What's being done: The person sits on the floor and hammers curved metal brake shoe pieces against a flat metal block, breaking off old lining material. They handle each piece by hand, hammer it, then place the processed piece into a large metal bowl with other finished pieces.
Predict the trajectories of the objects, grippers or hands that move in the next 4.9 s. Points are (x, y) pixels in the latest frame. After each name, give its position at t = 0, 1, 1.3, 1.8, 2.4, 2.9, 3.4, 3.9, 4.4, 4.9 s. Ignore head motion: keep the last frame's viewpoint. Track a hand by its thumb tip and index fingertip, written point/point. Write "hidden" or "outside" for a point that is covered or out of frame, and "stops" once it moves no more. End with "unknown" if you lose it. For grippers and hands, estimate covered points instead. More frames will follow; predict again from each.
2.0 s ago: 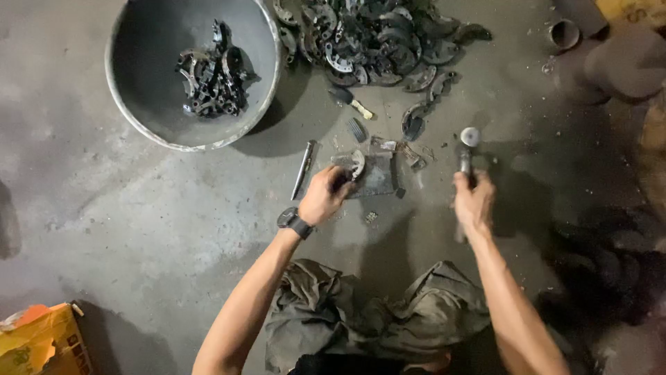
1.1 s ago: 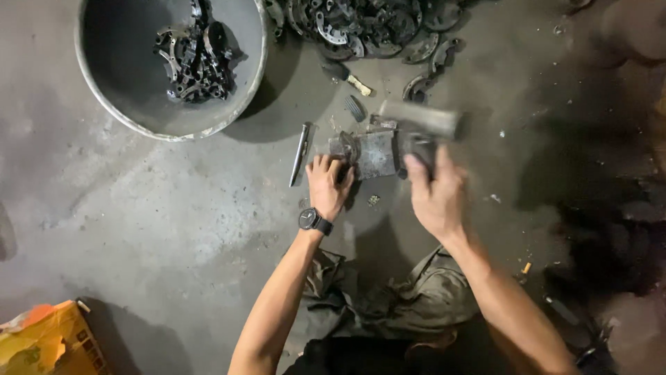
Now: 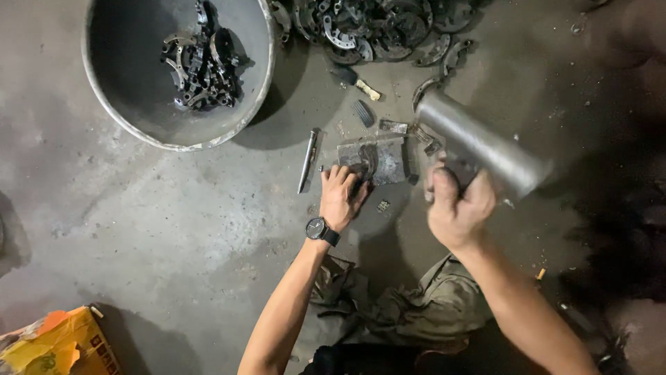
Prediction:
T-shaped metal hammer: (468, 167) (443, 174) (408, 171) (436, 188) (427, 184) (468, 176) (440, 175) (432, 173) (450, 162) (454, 172)
curved metal brake shoe: (364, 169) (358, 169) (349, 167) (343, 176) (337, 176) (405, 175) (403, 155) stops
steel chisel: (308, 160) (308, 160) (308, 160) (308, 160) (308, 160) (308, 160) (308, 160) (308, 160) (287, 155) (373, 123)
flat metal block: (374, 160) (374, 160) (374, 160) (374, 160) (374, 160) (374, 160) (376, 160) (360, 158) (354, 156) (354, 156)
left hand: (366, 185)/(361, 177) (365, 178)/(355, 173) (356, 180)/(348, 173) (327, 191)/(335, 188) (322, 181)/(329, 185) (391, 162)/(387, 164) (361, 194)/(365, 133) (352, 190)/(347, 133) (287, 171)/(274, 166) (366, 141)/(368, 113)
right hand: (437, 171)/(437, 164) (424, 185)/(429, 179) (401, 188)/(408, 180) (433, 187)/(426, 198) (419, 189)/(417, 199) (460, 185)/(463, 197) (436, 185)/(436, 193) (426, 188)/(426, 192) (422, 163)/(423, 155) (400, 164)/(404, 150)

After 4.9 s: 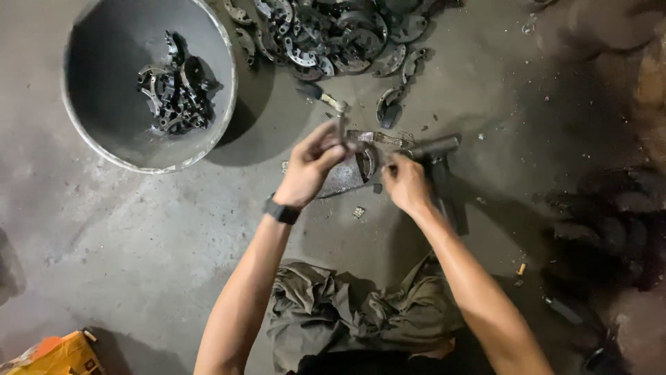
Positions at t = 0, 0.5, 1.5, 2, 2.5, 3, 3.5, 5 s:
T-shaped metal hammer: (439, 172) (438, 164) (453, 178) (463, 162) (466, 157) (450, 169) (444, 145) (434, 176)
steel chisel: (341, 131) (391, 129) (400, 143) (405, 142) (391, 134) (386, 135) (390, 133) (381, 152)
left hand: (339, 149)/(340, 123) (389, 143)/(392, 136) (388, 151)/(397, 143) (393, 155)/(405, 147) (389, 141)/(394, 135) (380, 144)/(381, 136) (387, 142)/(388, 135) (375, 160)/(379, 152)
right hand: (386, 169)/(389, 154) (433, 178)/(450, 161) (441, 186)/(441, 184) (452, 178)/(456, 161) (453, 168)/(460, 147) (440, 178)/(446, 154) (436, 150)/(444, 129) (424, 183)/(433, 163)

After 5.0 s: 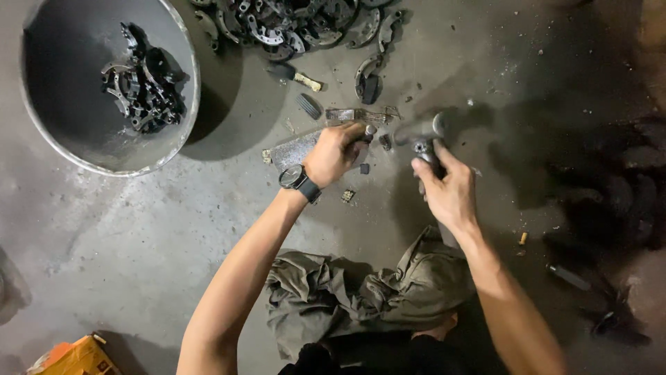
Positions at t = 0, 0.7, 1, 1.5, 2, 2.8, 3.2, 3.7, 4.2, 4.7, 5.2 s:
T-shaped metal hammer: (426, 154) (433, 162) (433, 162) (443, 173) (438, 164) (455, 128) (451, 135) stops
curved metal brake shoe: (353, 149) (353, 149) (353, 149) (353, 149) (353, 149) (353, 149) (338, 144) (350, 146) stops
steel chisel: (365, 135) (372, 141) (374, 142) (387, 144) (380, 146) (306, 123) (301, 138) (293, 139) (317, 133) (367, 127) (375, 126)
left hand: (360, 144)/(364, 135) (367, 149)/(372, 142) (368, 150)/(374, 141) (367, 158)/(390, 136) (370, 154)/(383, 144) (316, 132)/(314, 123) (305, 141)/(306, 140) (298, 142)/(297, 141) (323, 141)/(322, 131) (358, 138)/(360, 133) (369, 137)/(377, 123)
right hand: (415, 163)/(424, 141) (422, 174)/(426, 154) (423, 175)/(429, 151) (435, 181)/(439, 167) (428, 180)/(431, 162) (446, 143)/(460, 114) (341, 145)/(348, 123) (347, 154)/(354, 137) (385, 145)/(391, 128) (452, 145)/(466, 130) (443, 151)/(443, 140)

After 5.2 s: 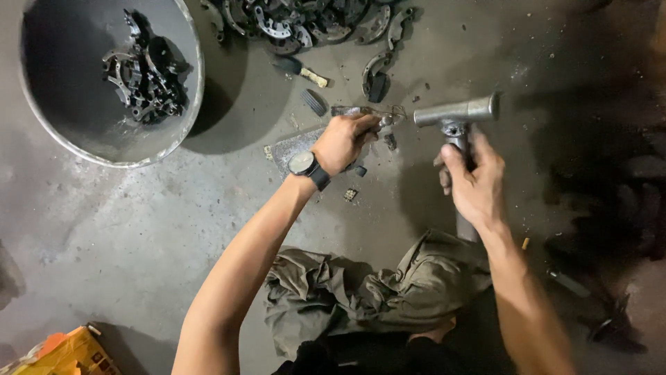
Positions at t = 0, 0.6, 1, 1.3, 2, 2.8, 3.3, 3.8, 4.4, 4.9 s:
curved metal brake shoe: (353, 147) (353, 147) (353, 147) (352, 153) (354, 176) (400, 160) (343, 145) (354, 148) stops
steel chisel: (378, 124) (344, 116) (354, 212) (364, 201) (359, 199) (352, 197) (316, 189) (365, 115) (373, 123) (373, 120)
left hand: (371, 135)/(379, 121) (349, 126)/(352, 112) (347, 221)/(344, 217) (348, 190)/(344, 166) (340, 209)/(348, 188) (340, 210)/(341, 195) (319, 189)/(321, 189) (359, 122)/(363, 116) (357, 135)/(366, 127) (354, 134)/(365, 126)
right hand: (445, 151)/(445, 141) (430, 143)/(438, 119) (446, 144)/(460, 117) (445, 146)/(454, 128) (443, 144)/(452, 125) (391, 174)/(397, 158) (351, 148)/(354, 140) (435, 157)/(459, 137) (441, 153)/(442, 152) (442, 157)/(442, 145)

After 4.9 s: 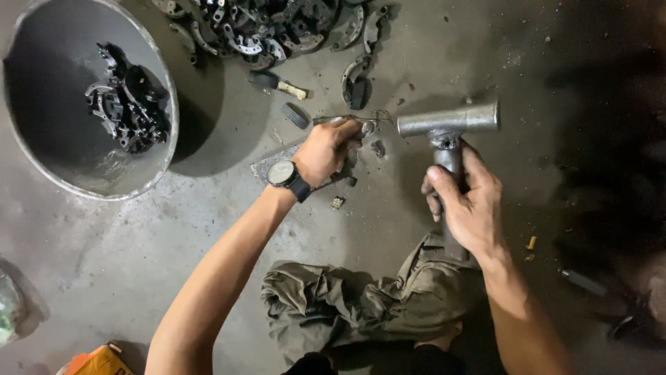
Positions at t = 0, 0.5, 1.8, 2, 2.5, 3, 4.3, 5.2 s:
T-shaped metal hammer: (448, 151) (442, 147) (397, 146) (419, 138) (425, 153) (426, 165) (428, 177) (430, 180)
steel chisel: (361, 130) (368, 127) (349, 146) (346, 135) (353, 143) (366, 143) (354, 157) (327, 137)
left hand: (342, 147)/(352, 138) (353, 139)/(365, 126) (345, 150)/(354, 138) (344, 143)/(342, 136) (347, 155)/(346, 145) (346, 159)/(361, 139) (345, 161)/(349, 155) (328, 157)/(344, 137)
right hand: (432, 171)/(434, 155) (428, 169)/(429, 150) (403, 169)/(405, 132) (411, 163)/(423, 122) (418, 181)/(432, 134) (418, 187)/(438, 143) (417, 201)/(435, 159) (420, 202)/(436, 171)

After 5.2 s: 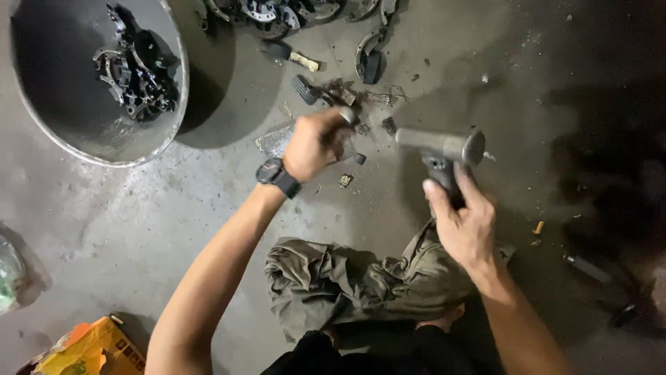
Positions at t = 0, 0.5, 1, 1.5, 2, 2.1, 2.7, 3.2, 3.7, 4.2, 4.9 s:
T-shaped metal hammer: (441, 171) (460, 139) (461, 114) (456, 112) (435, 120) (428, 123) (469, 108) (471, 107) (468, 107) (452, 92) (448, 94)
curved metal brake shoe: hidden (380, 145) (332, 115) (310, 153) (316, 152) (315, 156) hidden hidden hidden hidden hidden
steel chisel: (342, 122) (366, 178) (395, 200) stops
flat metal block: (291, 146) (291, 146) (291, 146) (291, 146) (291, 146) (291, 146) (291, 146) (291, 146) (306, 155) (328, 150) (328, 157)
broken brake lining piece: (342, 94) (342, 94) (342, 94) (342, 94) (436, 85) (443, 65) outside stops
left hand: (340, 143)/(357, 124) (362, 162)/(366, 149) (322, 121)/(319, 116) (298, 161)/(307, 164) (304, 159)/(312, 169) (302, 159)/(311, 170) (184, 177)/(196, 166) (297, 231)/(298, 211) (305, 190)/(278, 140) (320, 186)/(302, 138) (265, 58)/(263, 25)
right hand: (431, 191)/(447, 162) (451, 158)/(470, 131) (452, 128)/(468, 115) (444, 130)/(460, 115) (399, 111)/(404, 96) (409, 107)/(445, 48) (467, 130)/(473, 121) (468, 132)/(479, 116) (468, 130)/(477, 117) (446, 118)/(459, 97) (448, 112)/(459, 102)

